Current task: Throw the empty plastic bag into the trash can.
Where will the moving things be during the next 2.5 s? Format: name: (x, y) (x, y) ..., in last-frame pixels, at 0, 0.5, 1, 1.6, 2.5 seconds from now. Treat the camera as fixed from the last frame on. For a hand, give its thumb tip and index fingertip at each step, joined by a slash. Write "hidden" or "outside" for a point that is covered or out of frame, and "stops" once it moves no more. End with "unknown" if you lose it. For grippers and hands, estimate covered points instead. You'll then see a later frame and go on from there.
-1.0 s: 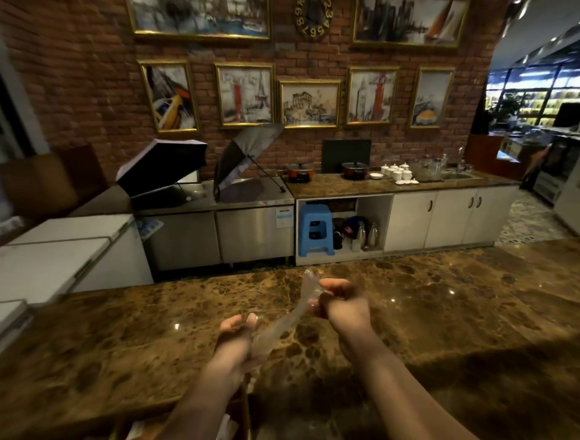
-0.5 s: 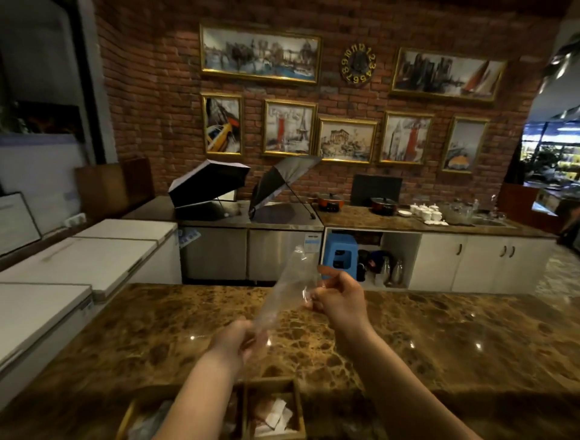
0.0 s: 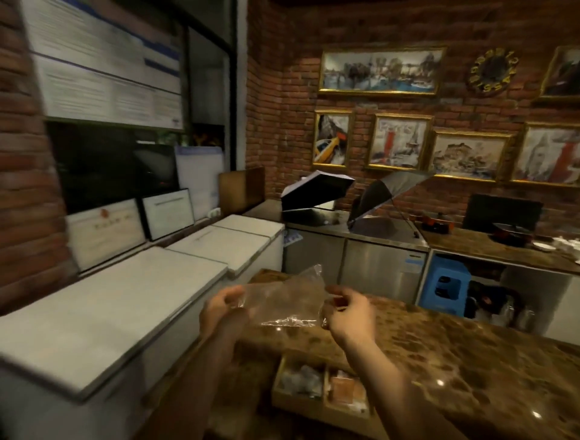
clear plastic bag: (285, 301) (31, 400) outside outside outside
left hand: (248, 295)/(242, 290) outside outside outside outside
right hand: (326, 305)/(323, 289) (109, 378)/(105, 359) outside outside outside

